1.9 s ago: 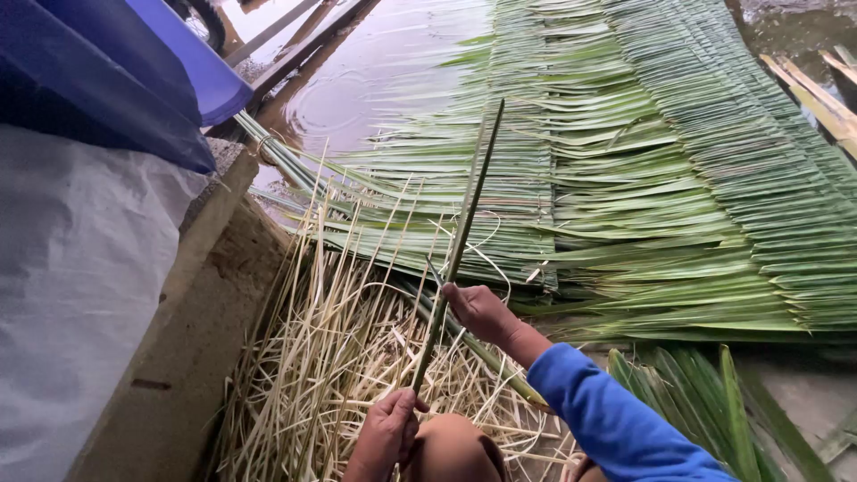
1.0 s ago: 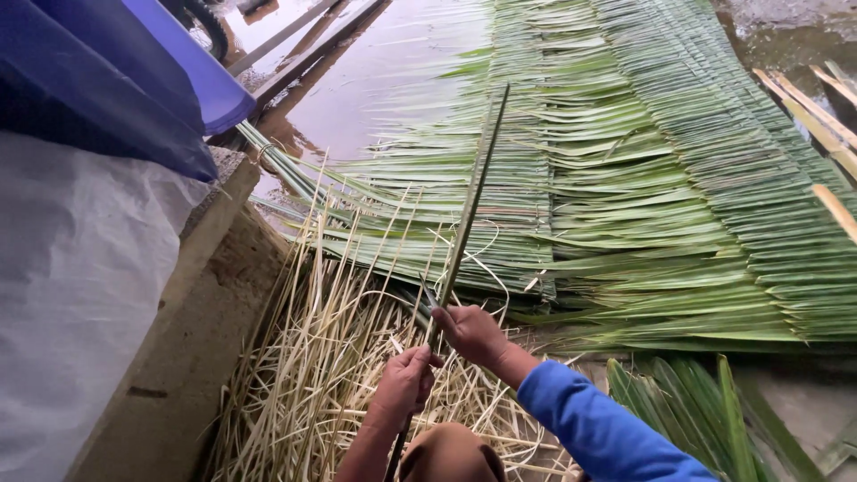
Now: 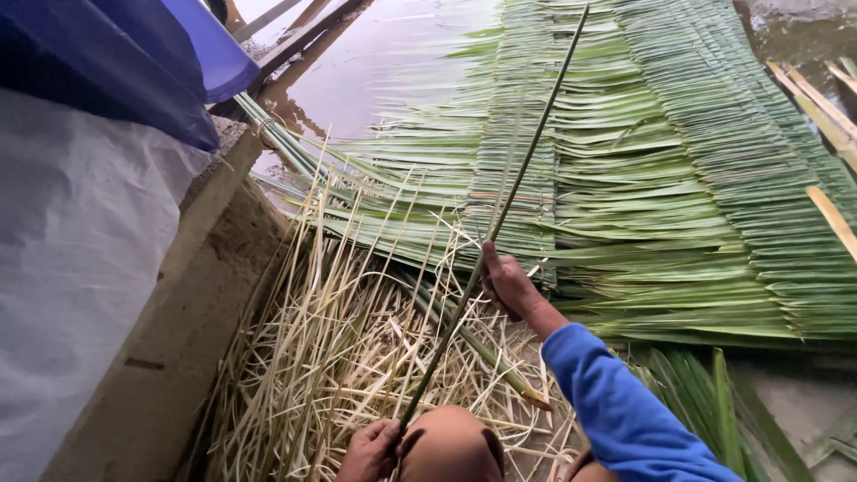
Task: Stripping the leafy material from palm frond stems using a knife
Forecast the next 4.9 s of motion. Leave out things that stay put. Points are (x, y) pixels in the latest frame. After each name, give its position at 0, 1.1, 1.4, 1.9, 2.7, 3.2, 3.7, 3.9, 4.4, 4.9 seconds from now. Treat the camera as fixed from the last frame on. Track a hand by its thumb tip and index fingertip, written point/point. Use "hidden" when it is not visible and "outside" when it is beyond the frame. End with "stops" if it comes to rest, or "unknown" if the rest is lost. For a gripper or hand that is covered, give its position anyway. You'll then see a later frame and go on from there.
long green palm stem: (499, 221) (522, 204) (525, 190) (528, 171) (567, 181) (578, 181) (546, 165) (530, 178) (507, 216) (560, 191)
small knife: (487, 249) (479, 259) (476, 258) (465, 262) (528, 220) (528, 237) (488, 245) (484, 253) (500, 245) (515, 237)
left hand: (393, 424)/(401, 436) (428, 362)/(433, 371) (431, 343)/(437, 350) (434, 329)/(440, 338) (421, 391)/(432, 389) (439, 371)/(448, 369) (447, 350)/(456, 343) (447, 344)/(456, 337) (437, 339)/(459, 343) (418, 389)/(425, 390)
right hand: (489, 243)/(488, 282) (473, 278)/(481, 290) (465, 285)/(478, 289) (466, 279)/(473, 304) (524, 238)/(523, 264) (518, 249)/(519, 271) (489, 264)/(500, 294) (480, 274)/(487, 291) (494, 248)/(488, 282) (509, 253)/(515, 262)

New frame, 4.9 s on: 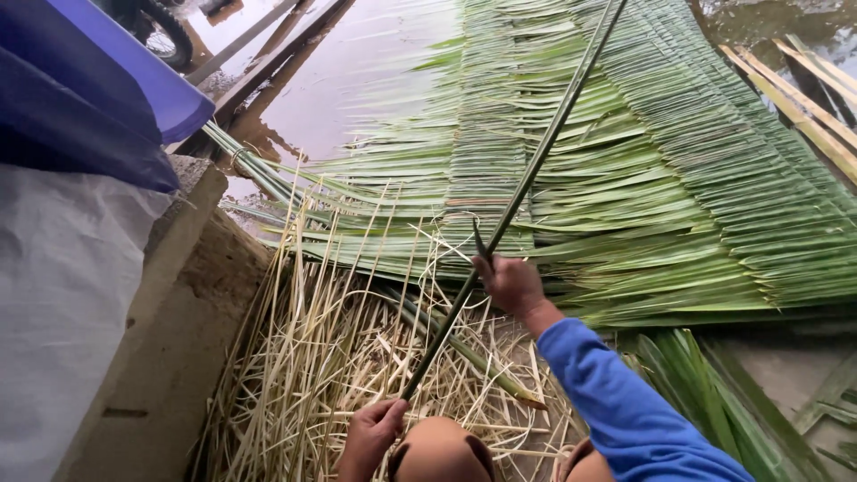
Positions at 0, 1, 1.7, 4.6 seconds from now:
long green palm stem: (518, 198) (488, 191) (462, 215) (475, 247)
small knife: (481, 246) hidden (413, 311) (459, 268)
left hand: (402, 408)/(409, 408) (424, 366)/(434, 369) (418, 343)/(428, 346) unknown
right hand: (475, 264)/(484, 271) (448, 279)/(463, 316) (420, 324)/(437, 351) (443, 283)/(471, 304)

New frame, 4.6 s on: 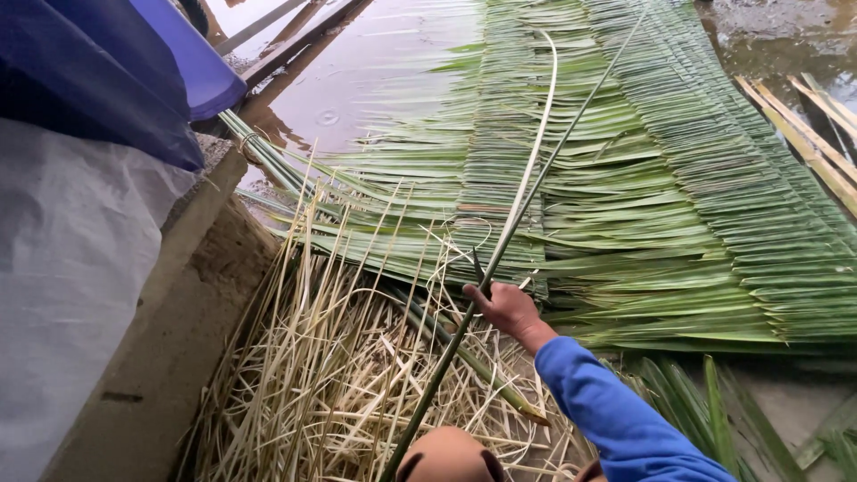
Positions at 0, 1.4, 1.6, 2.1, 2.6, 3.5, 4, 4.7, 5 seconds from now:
long green palm stem: (498, 252) (494, 270) (491, 256) (482, 251) (485, 253) (505, 250) (492, 259) (509, 253) (518, 262)
small knife: (479, 272) (487, 280) (483, 273) (469, 283) (465, 297) (467, 331) (462, 334) (467, 346) hidden
right hand: (464, 286)/(488, 309) (495, 297)/(491, 306) (487, 291)/(483, 286) (474, 301)/(477, 311) (467, 312)/(479, 325) (487, 350)/(489, 353) (467, 348)/(472, 355) (468, 361)/(476, 365) (485, 372)/(488, 371)

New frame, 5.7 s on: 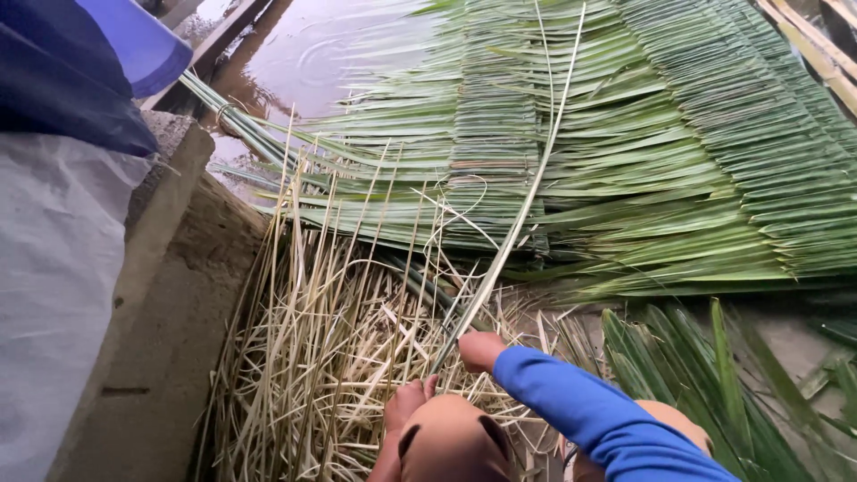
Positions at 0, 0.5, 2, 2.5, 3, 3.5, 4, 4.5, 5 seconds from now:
long green palm stem: (525, 208) (523, 200) (490, 215) (502, 200) (499, 199) (501, 209) (489, 205) stops
small knife: hidden (448, 355) (439, 319) (447, 319) (449, 312) (462, 319) (495, 305) (471, 323) (441, 346)
left hand: (434, 379)/(424, 398) (430, 372)/(425, 399) (422, 359)/(404, 371) (430, 356)/(419, 369) (428, 344)/(434, 352) (435, 344)/(440, 355) (430, 346)/(430, 356) (428, 344)/(435, 356) (434, 343)/(433, 362)
right hand: (480, 360)/(478, 361) (469, 375)/(461, 376) (452, 345)/(455, 331) (448, 345)/(454, 337) (452, 337)/(451, 318) (461, 340)/(457, 321) (487, 320)/(497, 303) (452, 343)/(468, 354) (449, 349)/(465, 361)

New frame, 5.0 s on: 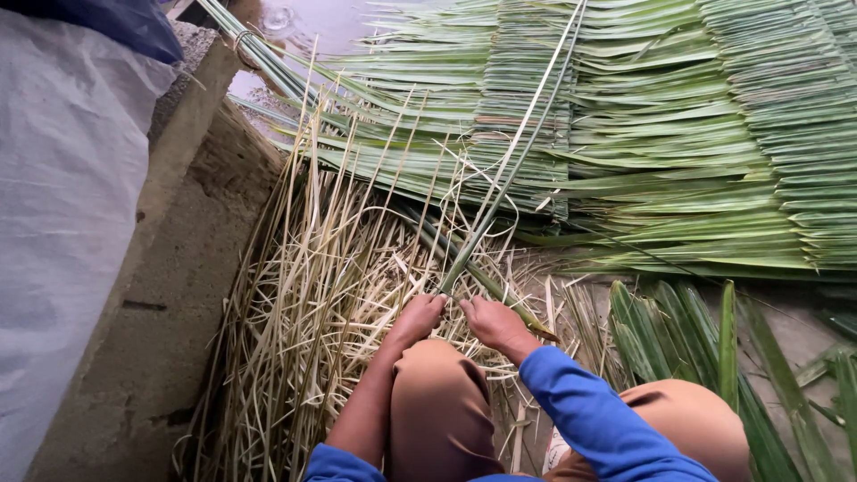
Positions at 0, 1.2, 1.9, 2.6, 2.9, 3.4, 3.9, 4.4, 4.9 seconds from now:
long green palm stem: (513, 161) (506, 162) (511, 159) (508, 160) (508, 156) (512, 148) (534, 142) (529, 137) (559, 124)
small knife: (453, 300) (453, 297) (448, 295) (453, 299) (451, 299) (478, 261) (503, 227) (488, 212) (496, 195)
left hand: (445, 297)/(444, 315) (451, 315)/(450, 323) (443, 299)/(446, 313) (452, 303)/(446, 318) (448, 308)/(437, 316) (443, 309)/(443, 318) (446, 305)/(442, 326) (423, 300)/(420, 316) (423, 291)/(419, 304)
right hand: (462, 302)/(475, 317) (457, 301)/(474, 323) (454, 296)/(469, 308) (455, 297)/(475, 312) (452, 296)/(465, 314) (466, 264)/(464, 283) (481, 232)/(488, 237) (464, 224)/(476, 219) (470, 217)/(480, 218)

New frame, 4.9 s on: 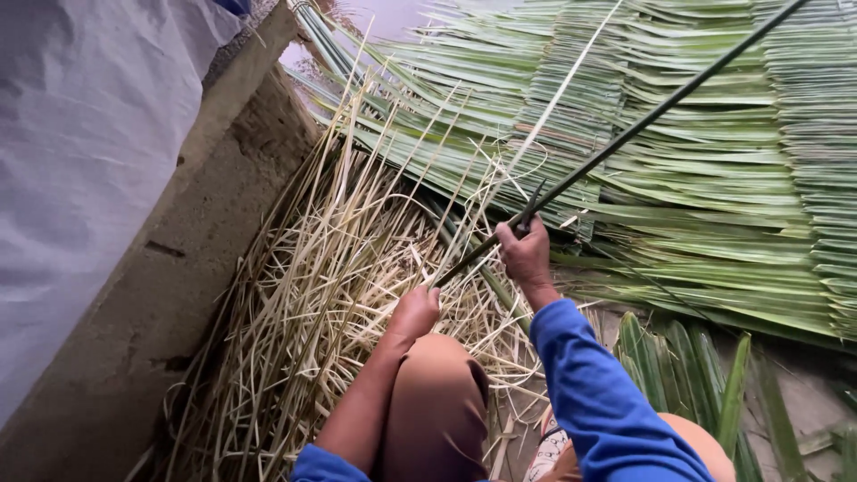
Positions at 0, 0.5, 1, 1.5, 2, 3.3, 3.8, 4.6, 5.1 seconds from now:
long green palm stem: (609, 147) (554, 147) (564, 173) (505, 134) (499, 153) (465, 159) (465, 162) (467, 157) (463, 156)
small knife: (530, 209) (518, 213) (529, 222) (566, 242) hidden (433, 294) stops
thin green palm strip: hidden hidden hidden (619, 167) (593, 167) stops
left hand: (440, 292)/(433, 304) (452, 299)/(442, 308) (447, 289)/(448, 306) (441, 284)/(446, 298) (433, 291)/(430, 293) (431, 298)/(419, 302) (432, 298)/(418, 302) (425, 303)/(412, 306) (427, 302)/(429, 314)
right hand: (500, 226)/(510, 229) (497, 213)/(507, 217) (515, 219)/(515, 226) (547, 256)/(554, 262) (525, 271)/(517, 286) (441, 302)/(458, 322) (447, 294)/(466, 329) (442, 298)/(460, 329) (443, 293)/(459, 318)

